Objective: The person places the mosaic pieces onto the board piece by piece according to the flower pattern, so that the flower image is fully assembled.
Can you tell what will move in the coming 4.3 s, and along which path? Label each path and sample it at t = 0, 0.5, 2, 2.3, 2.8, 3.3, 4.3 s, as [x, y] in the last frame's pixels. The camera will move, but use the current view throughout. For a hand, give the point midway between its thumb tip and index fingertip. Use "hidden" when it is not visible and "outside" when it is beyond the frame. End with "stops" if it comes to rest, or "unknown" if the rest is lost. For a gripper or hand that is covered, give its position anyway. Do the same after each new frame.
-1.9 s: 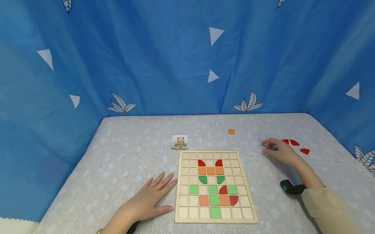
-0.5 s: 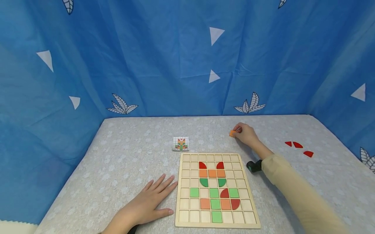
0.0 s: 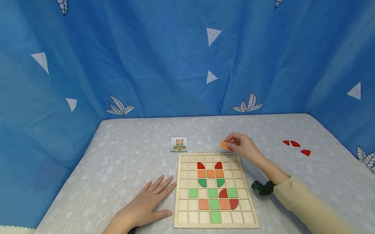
orange square tile: [224, 146] [214, 173] [212, 182] stops
right hand: [227, 145] [216, 173] [213, 182] [216, 175] [255, 145] [298, 135] unknown

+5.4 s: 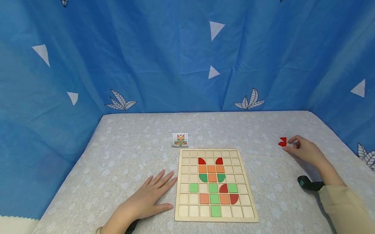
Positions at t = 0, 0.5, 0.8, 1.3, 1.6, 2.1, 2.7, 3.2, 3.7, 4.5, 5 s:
red quarter-circle tile: [282, 144] [282, 143] [282, 143] [272, 141] [255, 141] [228, 153] [210, 173] [198, 188] [196, 199] stops
right hand: [289, 147] [287, 146] [287, 145] [274, 139] [257, 140] [229, 153] [209, 174] [194, 188] [192, 199] [191, 203] [192, 204]

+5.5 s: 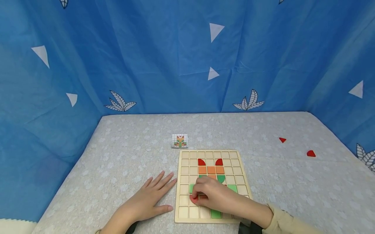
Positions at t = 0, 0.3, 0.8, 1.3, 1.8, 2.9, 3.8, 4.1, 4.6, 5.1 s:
red quarter-circle tile: [311, 153] [311, 153] [311, 153] [311, 153] [311, 153] [311, 152] [296, 142] [276, 139] [245, 150] [224, 161]
right hand: [192, 205] [191, 204] [215, 174] [298, 138] [315, 147] [310, 151] [299, 140] [279, 138] [246, 149] [222, 159]

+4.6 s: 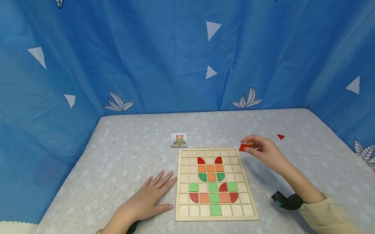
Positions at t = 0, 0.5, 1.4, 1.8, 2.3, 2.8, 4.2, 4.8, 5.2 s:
red quarter-circle tile: [244, 148] [223, 159] [205, 184] [203, 187] stops
right hand: [245, 146] [221, 158] [203, 184] [201, 187] [201, 188] [206, 176] [284, 138] stops

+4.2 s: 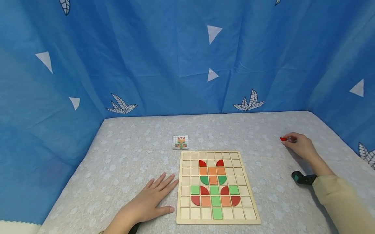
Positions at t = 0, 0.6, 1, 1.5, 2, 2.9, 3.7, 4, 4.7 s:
small red triangle tile: [284, 139] [285, 139] [284, 139] [267, 132] [226, 148] [211, 161] [210, 161] [211, 162] hidden
right hand: [286, 141] [288, 141] [287, 141] [269, 134] [228, 150] [210, 164] stops

